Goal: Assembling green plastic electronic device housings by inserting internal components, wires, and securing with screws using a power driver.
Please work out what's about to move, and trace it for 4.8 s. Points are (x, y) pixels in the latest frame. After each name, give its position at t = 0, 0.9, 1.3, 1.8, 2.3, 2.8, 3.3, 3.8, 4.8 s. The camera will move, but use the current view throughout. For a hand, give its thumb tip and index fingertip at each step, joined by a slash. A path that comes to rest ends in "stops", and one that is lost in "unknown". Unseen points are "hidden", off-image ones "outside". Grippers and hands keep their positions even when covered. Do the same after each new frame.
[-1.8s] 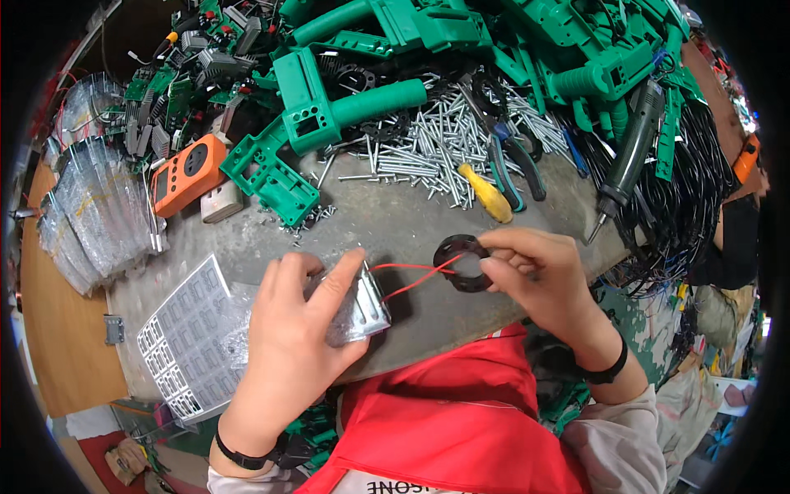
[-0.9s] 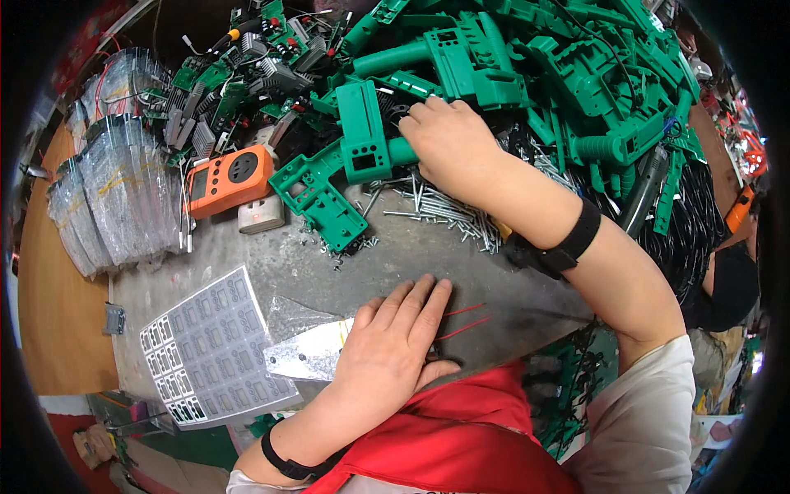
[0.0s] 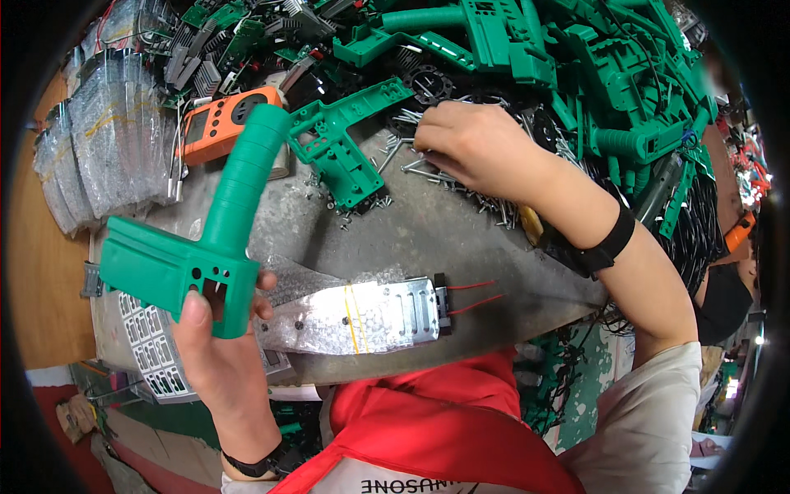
bubble-wrapped metal heating plate with red wires: (355, 317) (355, 317) (355, 317) (355, 317) (355, 317) (355, 317) (355, 317) (338, 319) (311, 320)
green pistol-shaped housing half: (210, 257) (274, 264) (374, 263) (415, 287) (392, 264) (412, 270) (436, 226) (455, 270) (476, 285)
long silver screw: hidden (444, 166) (508, 281) (543, 274) hidden hidden hidden hidden (497, 316)
long silver screw: hidden (457, 190) (500, 331) (547, 314) (555, 262) (567, 289) (488, 143) hidden hidden
left hand: (181, 300)/(212, 253) (300, 308)/(255, 238) (407, 319)/(354, 242) (450, 331)/(365, 230) (412, 321)/(352, 239) (407, 310)/(384, 246) (460, 306)/(444, 268) (475, 365)/(399, 229) (432, 354)/(427, 278)
right hand: (430, 162)/(428, 149) (481, 127)/(459, 116) (541, 282)/(542, 248) (585, 276)/(591, 255) (523, 264)/(542, 208) (576, 258)/(649, 220) (514, 278)/(525, 217) (521, 264)/(516, 215) (505, 310)/(494, 270)

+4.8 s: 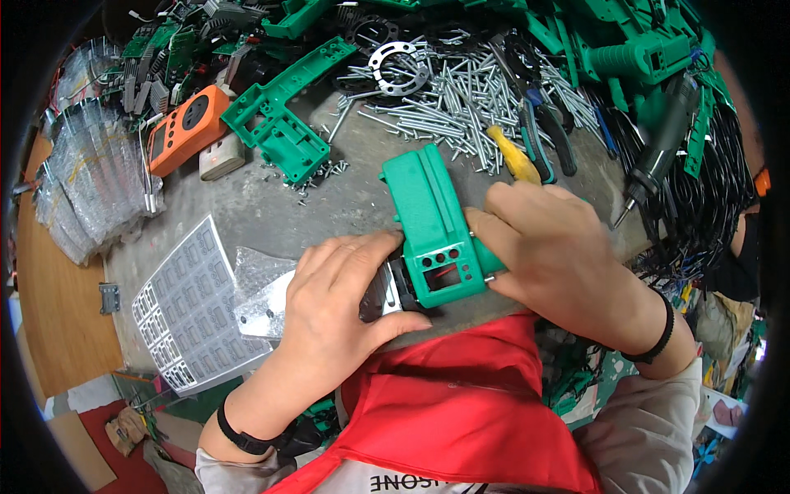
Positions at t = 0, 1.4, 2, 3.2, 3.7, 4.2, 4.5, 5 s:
bubble-wrapped metal heating plate with red wires: (286, 299) (301, 289) (291, 296) (276, 313) (276, 315) (285, 312) (281, 309) (308, 309)
long silver screw: (488, 279) (476, 293) (472, 301) (474, 284) (468, 287) hidden hidden hidden
dark green power screwdriver: (663, 142) (667, 170) (621, 182) (618, 230) (614, 232) (607, 236) (603, 241) (690, 178)
left hand: (416, 326)/(395, 241) (430, 312)/(473, 223) (426, 317)/(468, 231) (411, 327)/(386, 248) (410, 322)/(384, 246) (421, 323)/(390, 248) (422, 322)/(391, 246) (385, 327)/(372, 247)
right hand: (499, 271)/(476, 224) (714, 137)/(673, 91) (678, 165)/(645, 142) (693, 202)/(664, 171) (683, 207)/(653, 176) (681, 215)/(652, 195) (685, 224)/(658, 203) (695, 193)/(705, 176)

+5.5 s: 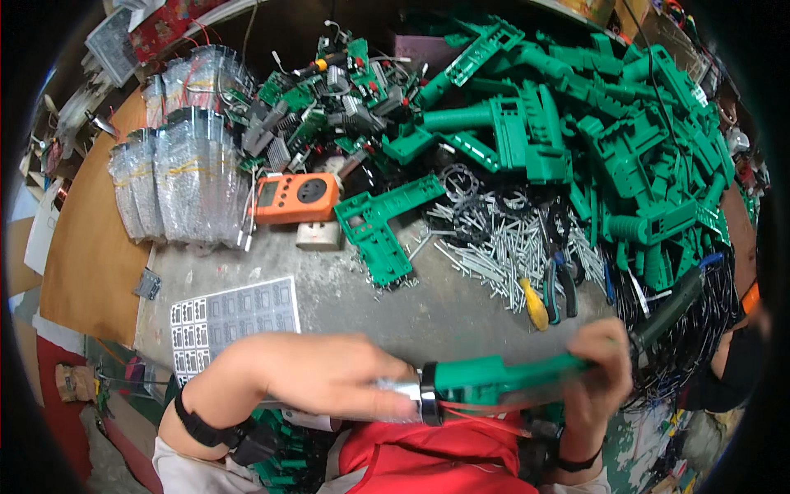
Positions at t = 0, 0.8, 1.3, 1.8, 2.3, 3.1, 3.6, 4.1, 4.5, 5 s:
bubble-wrapped metal heating plate with red wires: (377, 398) (318, 361) (320, 355) (319, 362) (302, 349) (311, 352) (303, 350) hidden hidden hidden
black plastic ring: (430, 393) (412, 371) (412, 365) (409, 371) (399, 362) (384, 345) (377, 357) hidden hidden hidden
green pistol-shaped housing half: (484, 380) (438, 360) (438, 360) (438, 360) (438, 360) (438, 360) (426, 354) stops
green circuit board with heat sink and wires: hidden (367, 58) (385, 45) (430, 73) (519, 341) (558, 329) (516, 351) (512, 352) (502, 354) (474, 359)
left hand: (400, 417)/(395, 401) (420, 403)/(415, 332) (419, 397)/(413, 326) (414, 404)/(408, 333) (406, 314)/(428, 285) (402, 378)/(402, 364) (391, 376)/(384, 323) (416, 350)/(432, 338) (414, 352)/(420, 345) (398, 368)/(400, 355)
right hand: (555, 372)/(567, 350) (354, 74)/(383, 69) (386, 58)/(393, 63) (444, 92)/(441, 105) (529, 372)/(523, 346) (555, 349)/(551, 329) (510, 378)/(517, 352) (505, 382)/(511, 357) (496, 380)/(503, 360) (467, 388)/(486, 360)

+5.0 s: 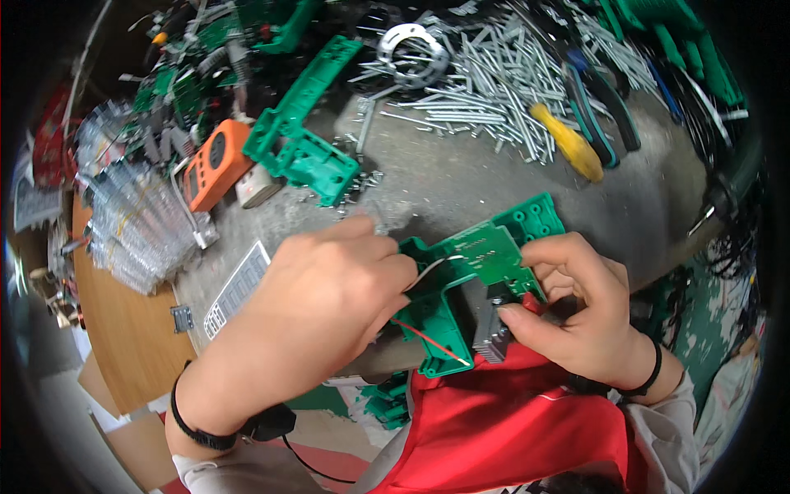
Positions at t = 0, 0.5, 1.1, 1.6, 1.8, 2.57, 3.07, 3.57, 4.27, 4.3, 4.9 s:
green circuit board with heat sink and wires: (500, 266) (435, 303) (426, 309) (416, 299) (414, 311) (438, 262) (451, 271) (465, 256) (467, 250) (467, 252) (467, 243)
left hand: (394, 314)/(388, 296) (348, 304)/(376, 282) (344, 333)/(367, 294) (341, 324)/(360, 294) (350, 337)/(365, 298) (375, 314)/(381, 287) (379, 414)/(369, 415) (411, 420)/(406, 417) (415, 416)/(414, 413) (415, 416)/(415, 413) (417, 433)/(420, 431)
right hand: (503, 312)/(519, 263) (490, 339)/(503, 279) (515, 309)/(498, 266) (519, 303)/(496, 258) (514, 309)/(490, 264) (497, 328)/(478, 271) (497, 325)/(474, 290) (503, 309)/(484, 274) (504, 302)/(486, 266) (504, 302)/(487, 265) (504, 297)/(489, 241)

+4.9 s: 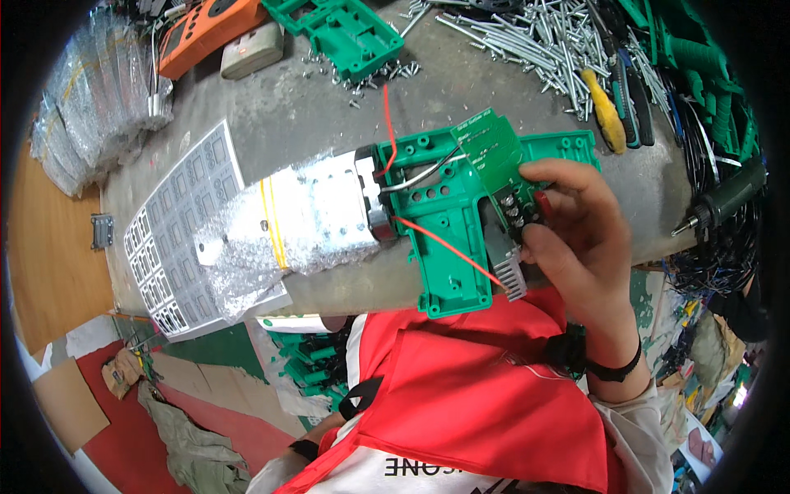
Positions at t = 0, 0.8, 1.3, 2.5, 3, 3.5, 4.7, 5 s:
green circuit board with heat sink and wires: (500, 163) (505, 161) (503, 170) (491, 187) (472, 203) (447, 212) (422, 214) (423, 215)
left hand: (342, 404)/(344, 403) (344, 408)/(351, 408) (340, 387)/(351, 389) (368, 288)/(374, 257) (407, 212)/(416, 185) (387, 211)/(405, 188) (384, 337)/(381, 290) (393, 349)/(382, 291)
right hand: (525, 232)/(527, 165) (528, 239)/(531, 168) (530, 243)/(527, 180) (512, 264)/(501, 201) (487, 285)/(485, 230) (479, 284)/(481, 241) (451, 299)/(458, 261) (453, 302)/(461, 269)

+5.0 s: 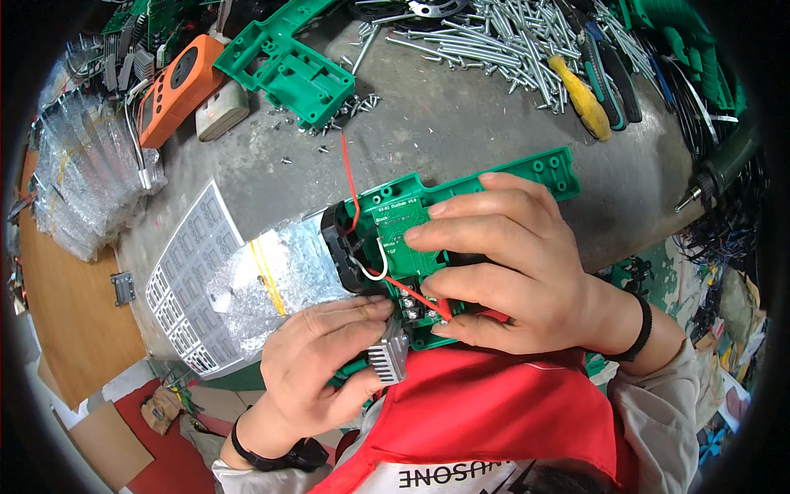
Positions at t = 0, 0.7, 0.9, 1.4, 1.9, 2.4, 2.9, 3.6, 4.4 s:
bubble-wrapped metal heating plate with red wires: (279, 277) (279, 277) (279, 277) (279, 277) (279, 277) (279, 277) (279, 277) (235, 298) (248, 286)
green pistol-shaped housing half: (422, 225) (410, 223) (412, 222) (403, 237) (403, 237) (403, 237) (403, 237) (411, 238) (420, 219)
dark green power screwdriver: (728, 161) (728, 161) (728, 161) (728, 161) (730, 148) (759, 216) (744, 244) (679, 280) outside
small silver screw: hidden hidden hidden hidden hidden (354, 288) (296, 306) (378, 291) hidden
left hand: (396, 371)/(376, 321) (397, 361)/(376, 326) (405, 359)/(384, 320) (276, 304)/(258, 292) (295, 167)/(282, 158) (342, 297)/(338, 274) (328, 267)/(358, 220) (366, 273)/(383, 160) (391, 271)/(415, 157)
right hand: (447, 321)/(446, 292) (445, 313)/(439, 290) (445, 308)/(438, 282) (702, 170)/(697, 150) (719, 145)/(746, 146) unknown

